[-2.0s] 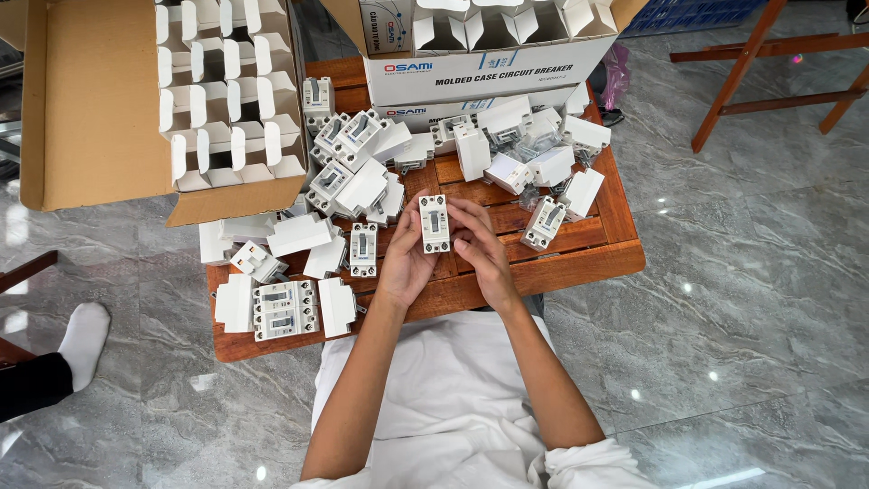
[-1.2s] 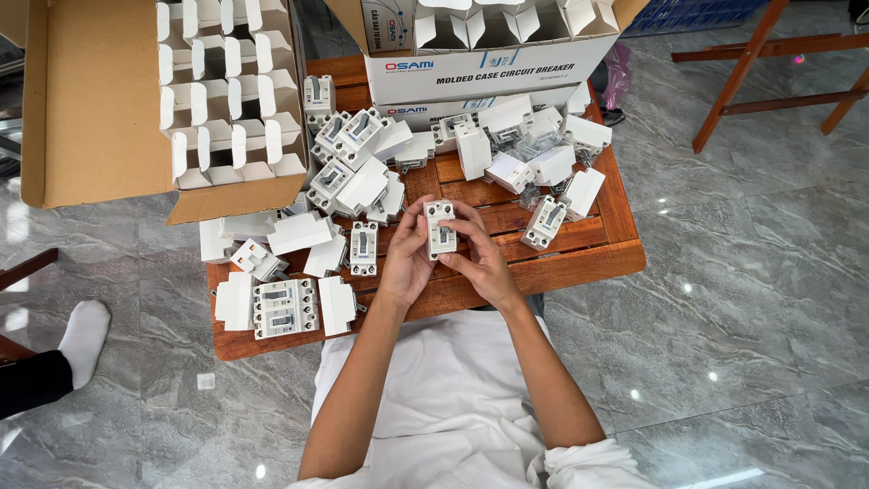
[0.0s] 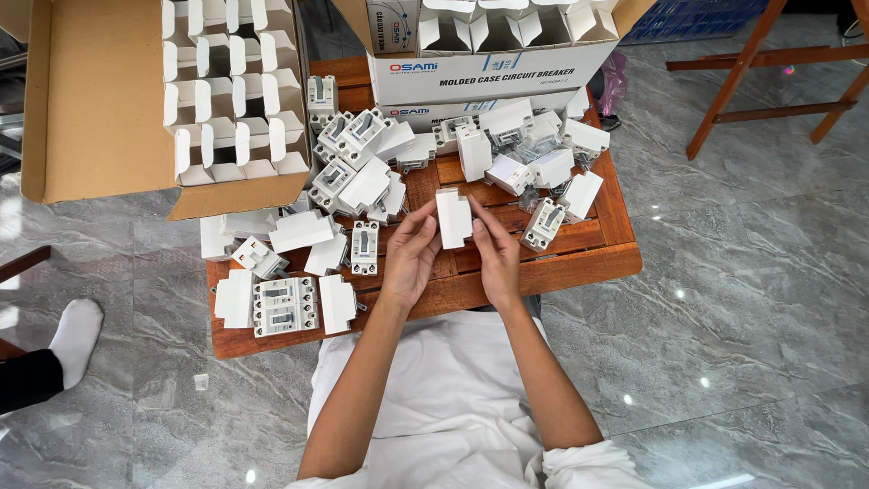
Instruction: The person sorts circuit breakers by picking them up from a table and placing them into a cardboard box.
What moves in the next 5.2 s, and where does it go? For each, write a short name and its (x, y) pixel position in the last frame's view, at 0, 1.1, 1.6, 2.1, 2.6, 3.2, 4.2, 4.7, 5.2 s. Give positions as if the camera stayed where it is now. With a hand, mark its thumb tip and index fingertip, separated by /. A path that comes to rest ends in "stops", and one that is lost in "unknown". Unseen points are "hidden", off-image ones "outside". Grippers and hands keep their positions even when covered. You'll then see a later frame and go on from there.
right hand: (477, 220)/(472, 196) (468, 232)/(465, 206) (467, 233)/(464, 207) (460, 236)/(462, 203) (475, 226)/(466, 207) (474, 223)/(467, 200) (465, 229)/(460, 202) (468, 228)/(459, 204) (479, 220)/(460, 207)

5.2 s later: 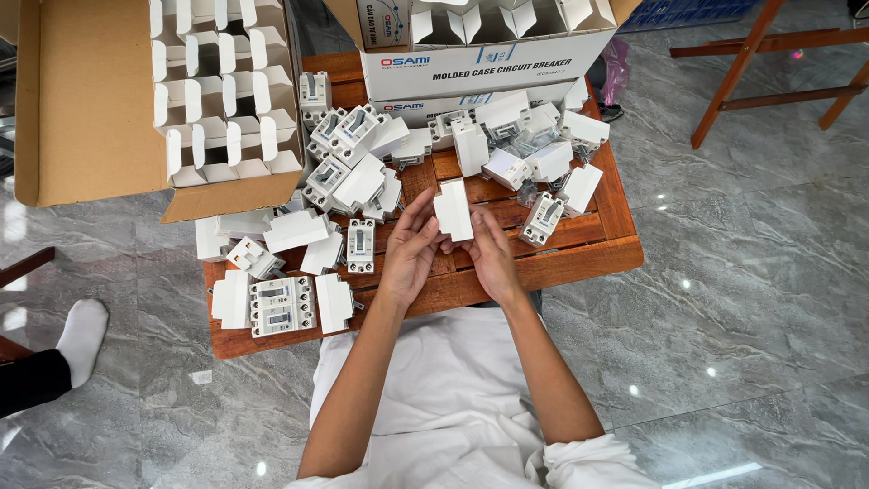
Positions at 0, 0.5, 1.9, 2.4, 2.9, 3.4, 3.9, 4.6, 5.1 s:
white circuit breaker: (454, 211) (451, 214) (464, 213) (470, 214) (462, 211) (457, 213) (461, 214) (465, 209) (475, 210)
left hand: (435, 218)/(431, 189) (431, 216)/(432, 194) (448, 221)/(451, 196) (458, 227)/(456, 199) (460, 231)/(451, 195) (454, 231)/(445, 195) (456, 231)/(446, 196) (461, 231)/(450, 201) (448, 189)/(454, 162)
right hand: (477, 214)/(458, 202) (470, 217)/(461, 200) (484, 213)/(470, 191) (484, 211)/(485, 178) (464, 234)/(473, 192) (459, 235)/(466, 189) (462, 233)/(470, 185) (463, 227)/(469, 188) (464, 214)/(474, 188)

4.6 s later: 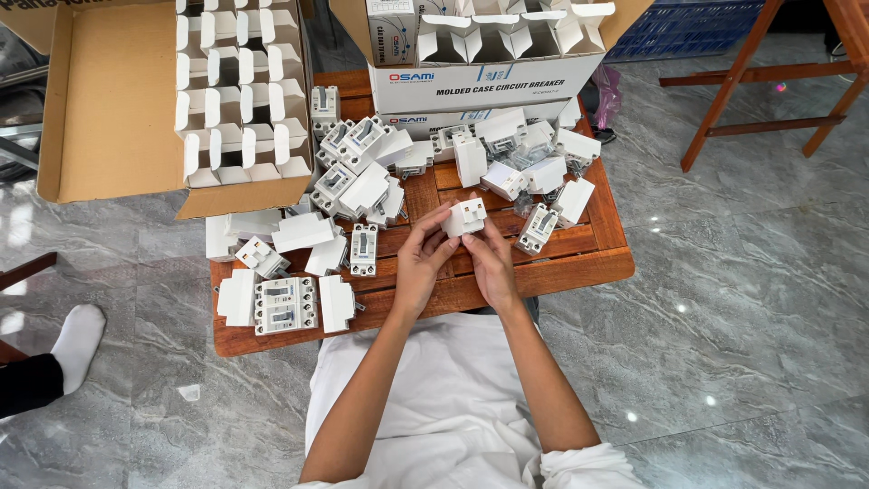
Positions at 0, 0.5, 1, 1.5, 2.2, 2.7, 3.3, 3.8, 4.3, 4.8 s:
white circuit breaker: (464, 217) (474, 219) (469, 219) (473, 220) (475, 225) (440, 257) (440, 229) (436, 236) (438, 244) (438, 245)
small white product box: (444, 41) (444, 41) (437, 32) (439, 29) (433, 252) (429, 232) (439, 244) (437, 249) stops
left hand: (461, 238)/(451, 209) (449, 195)/(456, 170) (463, 56)/(429, 52) (434, 22)/(425, 20) (444, 263)/(427, 233) (460, 271)/(422, 212) (465, 264)/(423, 214) (464, 265)/(425, 217) (471, 264)/(427, 218) (472, 264)/(428, 218)
right hand: (462, 234)/(469, 198) (463, 222)/(474, 199) (463, 219)/(468, 205) (466, 219)/(471, 206) (475, 225)/(480, 210) (438, 275)/(460, 231) (425, 243)/(452, 219) (429, 250)/(445, 230) (516, 216)/(520, 219) (519, 217)/(527, 221)

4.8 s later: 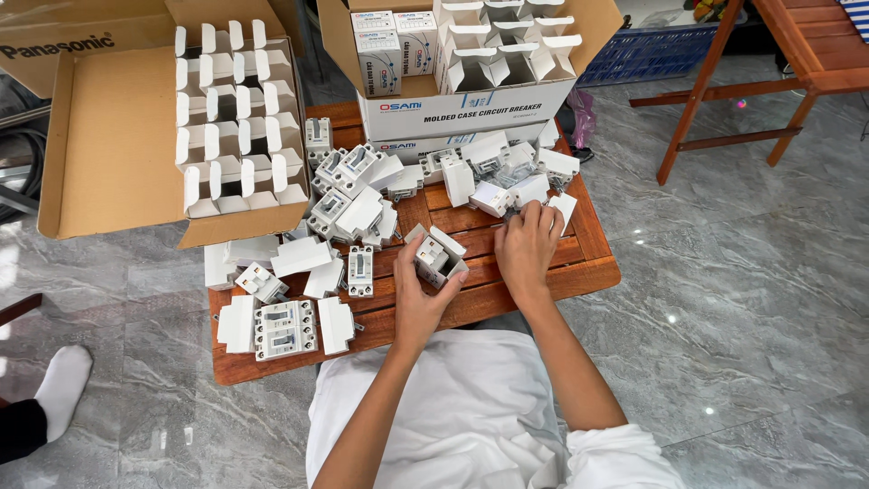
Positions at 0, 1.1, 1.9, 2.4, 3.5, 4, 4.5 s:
small white product box: (436, 261) (435, 260) (435, 259) (431, 263) (439, 259) (431, 197) (396, 51)
small clear bag of screws: (512, 217) (444, 268) hidden hidden hidden hidden hidden
left hand: (466, 272)/(421, 231) (461, 277)/(420, 233) (458, 278)/(412, 240) (442, 276)/(415, 240) (444, 279)/(419, 237) (420, 220)/(424, 177) (427, 49)/(417, 5)
right hand: (507, 229)/(515, 232) (458, 262)/(444, 262) (473, 276)/(456, 258) (436, 277)/(440, 254) (440, 269)/(437, 248) (446, 272)/(452, 237) (466, 266)/(460, 248)

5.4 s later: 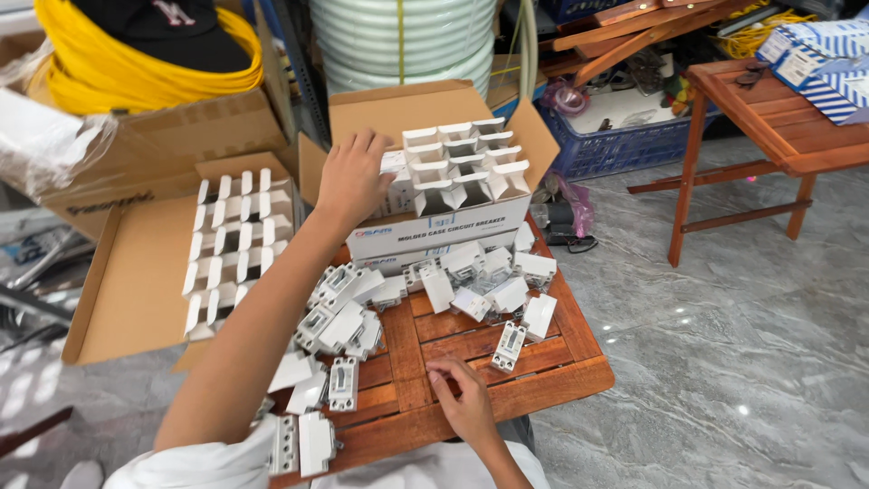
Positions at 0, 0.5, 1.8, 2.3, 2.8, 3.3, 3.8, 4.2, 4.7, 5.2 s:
white circuit breaker: (316, 443) (316, 443) (429, 342) (436, 362) (417, 350) (422, 347) (425, 341) (423, 352) (428, 362) (415, 353)
left hand: (392, 175)/(388, 146) (395, 389)/(396, 369) (417, 352)/(404, 321) (445, 396)/(429, 338) (430, 378)/(407, 329) (428, 372)/(407, 326) (413, 366)/(403, 324) (401, 348)/(411, 326) (410, 354)/(421, 334) (394, 349)/(407, 328)
right hand: (433, 374)/(427, 369) (422, 381)/(415, 380) (447, 348)/(435, 334) (449, 346)/(442, 334) (415, 378)/(422, 332) (419, 372)/(429, 329) (434, 361)/(436, 331) (411, 377)/(436, 323) (425, 373)/(436, 344) (430, 362)/(425, 333)

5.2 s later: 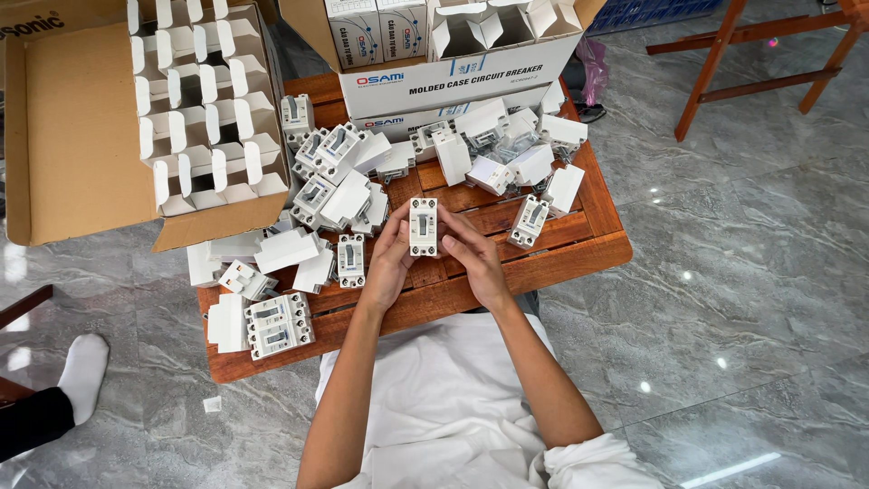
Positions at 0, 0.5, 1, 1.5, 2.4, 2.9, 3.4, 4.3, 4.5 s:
right hand: (447, 236)/(440, 205) (446, 233)/(439, 205) (447, 232)/(439, 205) (437, 243)/(433, 209) (429, 247)/(433, 212) (444, 236)/(447, 200) (451, 232)/(448, 204) (446, 231)/(445, 207) (440, 236)/(443, 209)

